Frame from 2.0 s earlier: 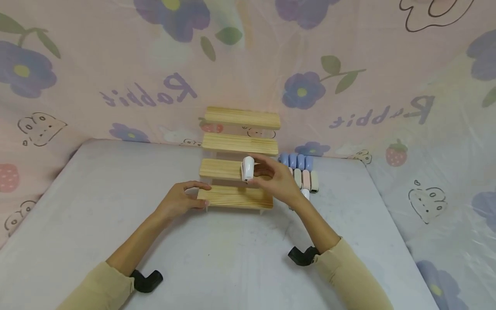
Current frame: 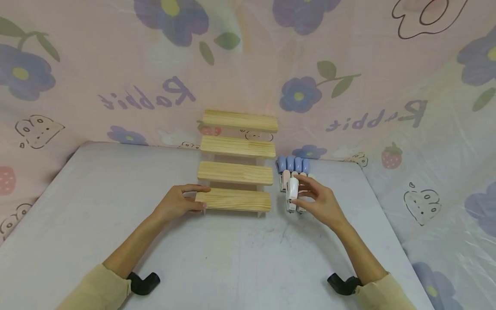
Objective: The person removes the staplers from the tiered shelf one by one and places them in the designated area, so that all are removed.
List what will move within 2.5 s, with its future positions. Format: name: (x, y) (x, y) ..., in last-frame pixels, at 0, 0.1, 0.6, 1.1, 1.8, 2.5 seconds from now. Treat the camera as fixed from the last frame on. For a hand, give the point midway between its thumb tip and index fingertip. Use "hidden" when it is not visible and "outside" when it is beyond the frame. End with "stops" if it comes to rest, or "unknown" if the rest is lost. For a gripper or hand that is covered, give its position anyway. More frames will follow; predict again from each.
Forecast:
white mini stapler: (292, 189) (295, 190) (303, 196) (311, 198) (312, 201) (311, 202)
right hand: (297, 190) (299, 191) (307, 197) (314, 199) (317, 202) (314, 204)

